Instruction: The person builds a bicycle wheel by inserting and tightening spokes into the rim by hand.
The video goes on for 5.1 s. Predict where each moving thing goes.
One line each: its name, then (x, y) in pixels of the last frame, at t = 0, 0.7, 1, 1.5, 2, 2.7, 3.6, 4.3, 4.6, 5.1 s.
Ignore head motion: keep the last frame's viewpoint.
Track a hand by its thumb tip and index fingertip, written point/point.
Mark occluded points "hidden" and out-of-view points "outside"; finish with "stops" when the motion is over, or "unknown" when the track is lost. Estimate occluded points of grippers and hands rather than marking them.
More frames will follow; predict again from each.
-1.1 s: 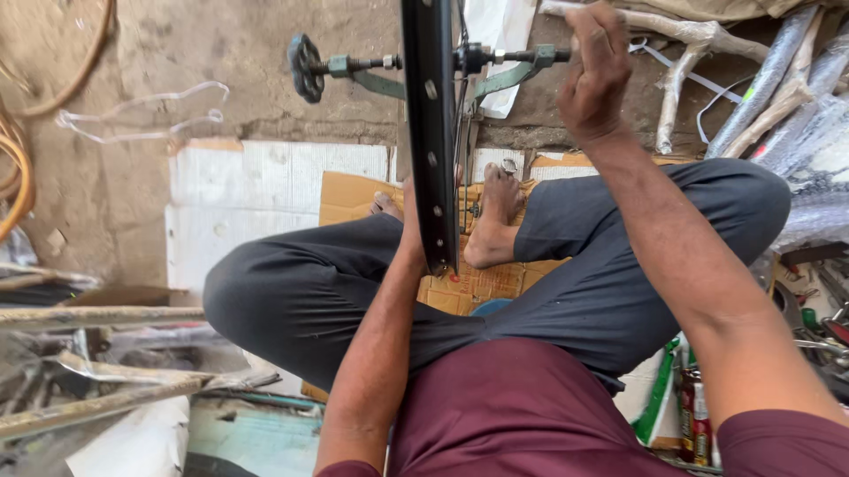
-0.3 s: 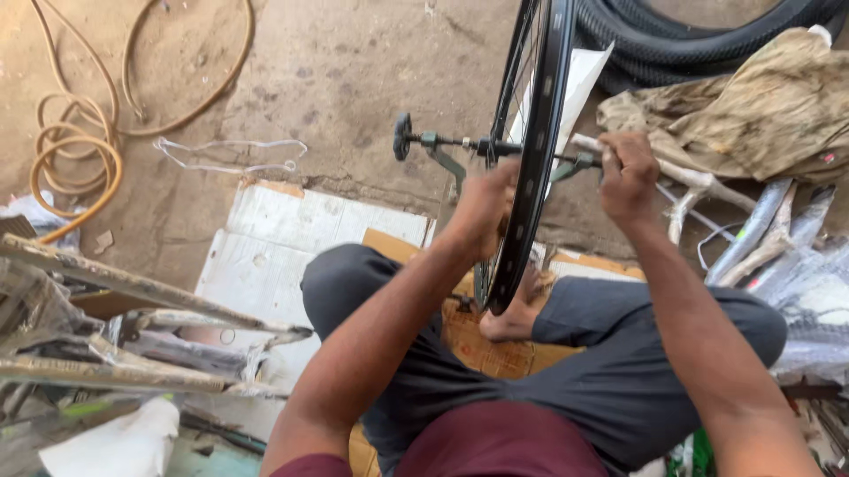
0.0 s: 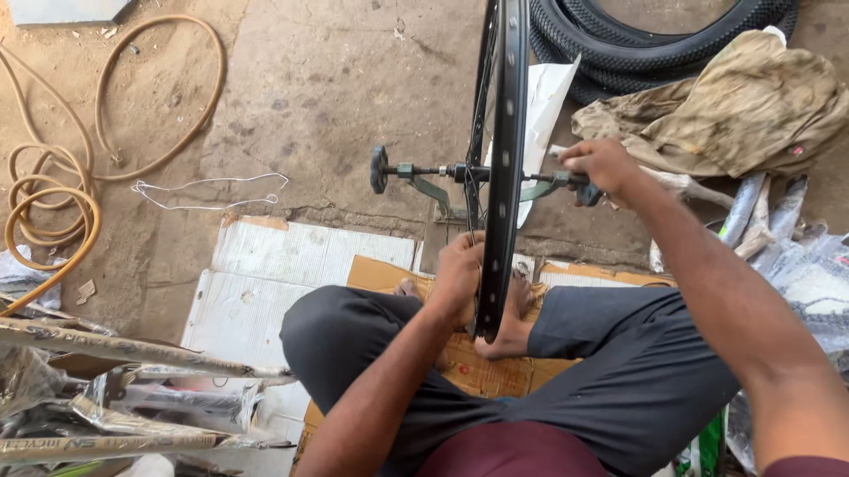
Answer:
black spoked bicycle wheel: (499, 172) (494, 177) (494, 175) (510, 155) (505, 165) (486, 178) (481, 177) (483, 182) (479, 187) (481, 200)
left hand: (492, 244)/(495, 239) (495, 243)/(494, 230) (494, 245)/(495, 228) (497, 243)/(494, 220) (493, 245)/(492, 222) (485, 244)/(489, 237) stops
right hand: (572, 160)/(564, 159) (576, 165)/(564, 155) (575, 167)/(569, 163) (584, 164)/(577, 157) (576, 168)/(572, 163) (568, 168)/(564, 164) (573, 171)/(569, 167) (576, 171)/(569, 170) (584, 171)/(575, 167) (583, 171)/(578, 175)

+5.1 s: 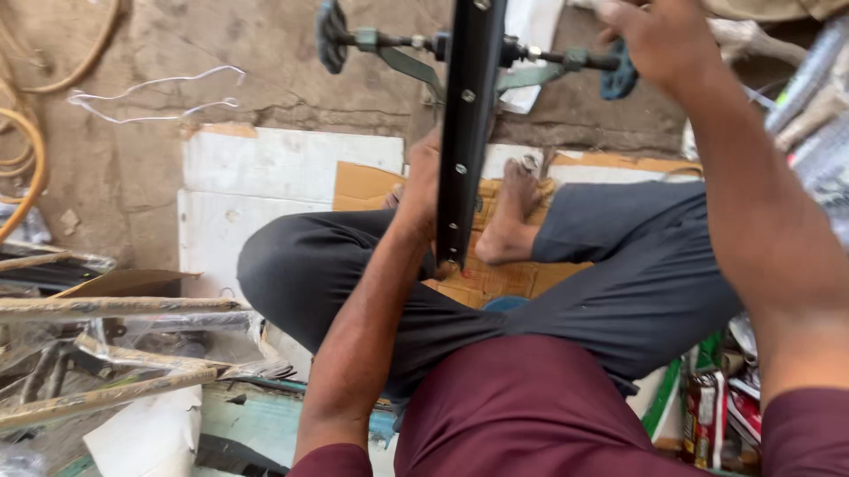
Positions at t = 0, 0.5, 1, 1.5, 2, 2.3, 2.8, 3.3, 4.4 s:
black spoked bicycle wheel: (471, 80) (477, 71) (480, 61) (488, 73) (482, 75) (465, 65) (468, 25) outside outside
left hand: (476, 135)/(483, 131) (478, 139)/(485, 127) (479, 138)/(487, 126) (484, 141)/(488, 122) (481, 138)/(488, 120) (477, 141)/(479, 142) (473, 118)/(485, 111) (469, 23)/outside outside
right hand: (612, 22)/(603, 29) (604, 21)/(603, 11) (616, 13)/(615, 11) (663, 27)/(640, 21) (664, 24)/(639, 51) (677, 31)/(646, 43) (670, 48)/(672, 36) (550, 165)/(477, 197) outside

